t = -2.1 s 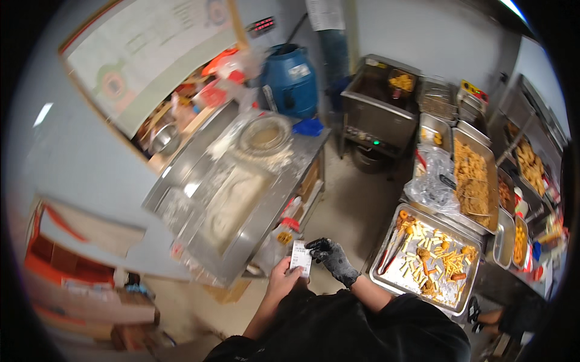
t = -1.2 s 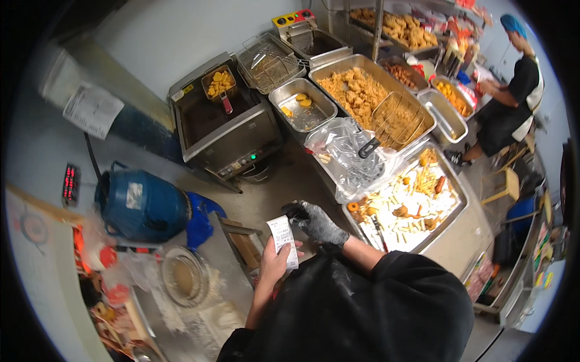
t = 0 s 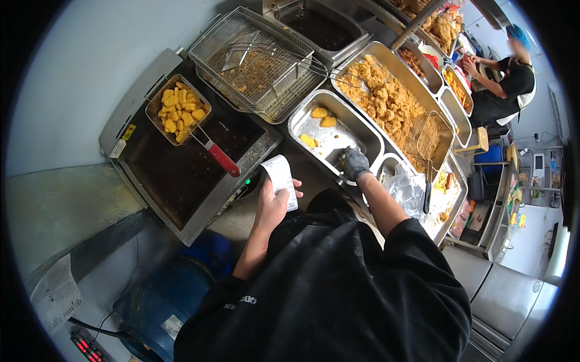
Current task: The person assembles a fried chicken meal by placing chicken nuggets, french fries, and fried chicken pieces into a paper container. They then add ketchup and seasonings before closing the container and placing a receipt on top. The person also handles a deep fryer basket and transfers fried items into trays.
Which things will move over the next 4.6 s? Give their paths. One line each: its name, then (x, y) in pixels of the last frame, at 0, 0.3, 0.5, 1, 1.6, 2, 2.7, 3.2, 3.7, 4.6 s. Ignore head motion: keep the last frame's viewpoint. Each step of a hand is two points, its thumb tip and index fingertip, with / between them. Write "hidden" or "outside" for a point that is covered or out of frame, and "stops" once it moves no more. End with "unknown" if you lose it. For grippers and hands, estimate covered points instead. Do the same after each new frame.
white paper receipt: (282, 181) (267, 173) (264, 167) (269, 159) (287, 155) (293, 154) (292, 152) (297, 153) (303, 151) (288, 147)
handful of chicken nuggets: (324, 117) (324, 117) (320, 117) (313, 118) (342, 127) (431, 136) (427, 148) stops
single chicken nugget: hidden hidden hidden hidden (340, 137) (344, 134) (330, 141) (423, 160) stops
left hand: (285, 191)/(287, 172) (272, 181)/(274, 164) (270, 174)/(272, 157) (270, 151)/(276, 146) (285, 145)/(290, 142) (293, 146)/(297, 141) (296, 145)/(296, 140) (303, 148)/(304, 142) (308, 145)/(308, 138) (291, 144)/(292, 127)
right hand: (343, 161)/(347, 154) (340, 150)/(342, 141) (323, 134)/(323, 117) (312, 134)/(307, 118) (339, 125)/(345, 117) (425, 122)/(439, 125) (328, 148)/(327, 146) (391, 133)/(396, 134) (380, 133)/(386, 127) (392, 134)/(406, 121)

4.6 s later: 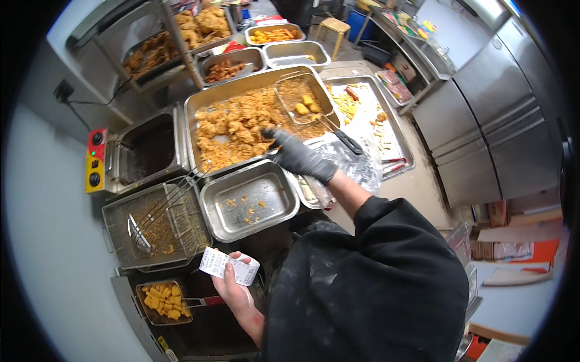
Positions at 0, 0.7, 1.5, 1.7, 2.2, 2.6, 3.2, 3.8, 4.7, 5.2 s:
white paper receipt: (228, 266) (279, 207) (298, 208) (301, 202) (296, 212) (281, 216) (253, 319) (258, 337) (239, 280) (286, 212)
breaded fried chicken piece: (267, 133) (302, 109) stops
fried chicken drumstick: (382, 117) (382, 117) (375, 110) (379, 122) (377, 101) (322, 83) hidden hidden hidden (293, 94)
pair of chicken nuggets: hidden hidden hidden hidden hidden hidden (153, 304) (148, 286) (258, 117) (294, 114)
left hand: (226, 265)/(215, 251) (279, 200)/(263, 195) (299, 202)/(281, 200) (302, 198)/(287, 195) (302, 201)/(290, 196) (292, 212)/(276, 206) (254, 317)/(247, 310) (256, 334)/(252, 331) (239, 277)/(227, 266) (286, 208)/(273, 203)
right hand: (267, 157)/(264, 133) (363, 144)/(365, 141) (374, 114)/(375, 112) (376, 120)/(379, 120) (383, 101)/(381, 97) (322, 82)/(315, 69) (166, 293)/(156, 284) (153, 288)/(145, 283) (252, 116)/(259, 109) (331, 96)/(331, 90)

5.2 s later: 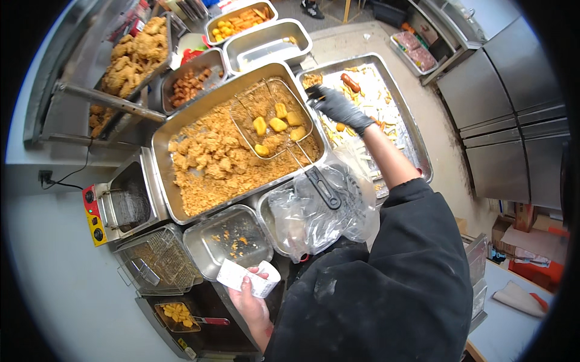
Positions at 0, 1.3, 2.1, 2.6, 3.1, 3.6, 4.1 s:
white paper receipt: (246, 279) (256, 264) (254, 265) (253, 265) (241, 282) (228, 315) (228, 327)
black-handled wire fryer basket: (272, 119) (272, 119) (272, 119) (272, 119) (272, 119) (270, 118) (197, 127)
handful of chicken nuggets: (285, 119) (285, 119) (285, 119) (285, 119) (285, 119) (285, 117) (219, 111)
small bunch of french fries: hidden (353, 96) (272, 127) (272, 127) (272, 127) (276, 128) (212, 131)
small bunch of french fries: hidden (352, 123) (352, 123) (353, 122) (280, 125) (286, 120) (221, 116)
left hand: (245, 278)/(236, 266) (257, 261)/(245, 253) (255, 264)/(243, 255) (254, 262)/(242, 253) (243, 282)/(233, 271) (230, 313)/(221, 303) (229, 326)/(222, 319)
right hand: (312, 102)/(313, 91) (350, 95)/(349, 90) (348, 86)/(345, 83) (354, 123)/(355, 116) (340, 97)/(341, 90) (325, 171)/(325, 153) (292, 124)/(277, 98)

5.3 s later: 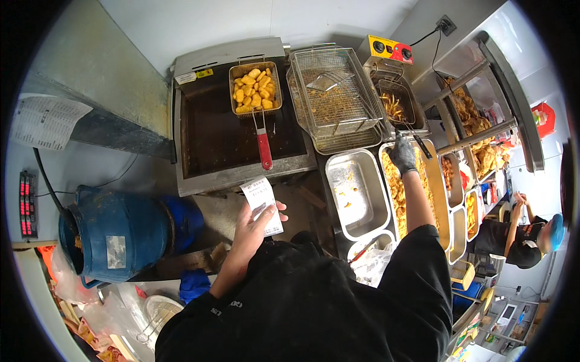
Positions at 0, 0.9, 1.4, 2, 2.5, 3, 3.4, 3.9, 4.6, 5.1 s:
white paper receipt: (262, 205) (208, 203) (217, 199) (315, 210) (314, 202) (321, 204) (310, 208) (314, 211) (272, 199) (296, 202)
red-handled fryer basket: (255, 89) (255, 86) (311, 72) (425, 192) (404, 198) (369, 190) (374, 181) (396, 180) (464, 190) (440, 244)
left hand: (271, 208)/(271, 197) (210, 200)/(210, 190) (222, 196)/(221, 182) (327, 200)/(327, 203) (321, 208)/(326, 201) (326, 213)/(334, 203) (315, 214)/(322, 209) (318, 215)/(328, 206) (277, 200)/(283, 188) (300, 204)/(306, 192)
right hand: (385, 148)/(395, 135) (258, 139)/(261, 145) (332, 193)/(336, 190) (381, 286)/(381, 286) (373, 290)/(378, 285) (375, 275)/(378, 270) (384, 267)/(387, 261) (385, 273)/(387, 267) (418, 256)/(413, 247) (407, 274)/(404, 264)

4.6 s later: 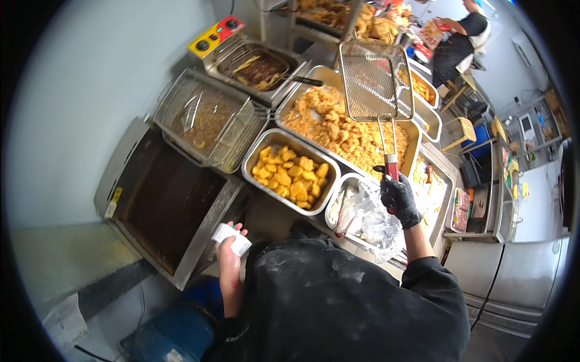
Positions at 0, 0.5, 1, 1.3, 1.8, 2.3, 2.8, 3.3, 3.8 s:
white paper receipt: (231, 239) (246, 227) (261, 216) (262, 213) (244, 246) (247, 221) (275, 215) (349, 234) (445, 307)
red-handled fryer basket: (376, 81) (404, 141) (473, 70) outside (459, 10) (468, 56) (396, 151) (398, 158) (398, 158)
left hand: (234, 237)/(232, 223) (249, 226)/(248, 211) (267, 215)/(267, 201) (272, 224)/(264, 194) (260, 259)/(226, 222) (259, 237)/(238, 189) (276, 230)/(276, 186) (350, 248)/(361, 219) (446, 314)/(448, 307)
right hand: (387, 176)/(377, 171) (398, 193)/(389, 187) (457, 147)/(452, 150) (461, 7)/(454, 1) outside (468, 151)/(468, 150) (402, 204)/(392, 198) (418, 288)/(415, 281) (401, 338)/(404, 331)

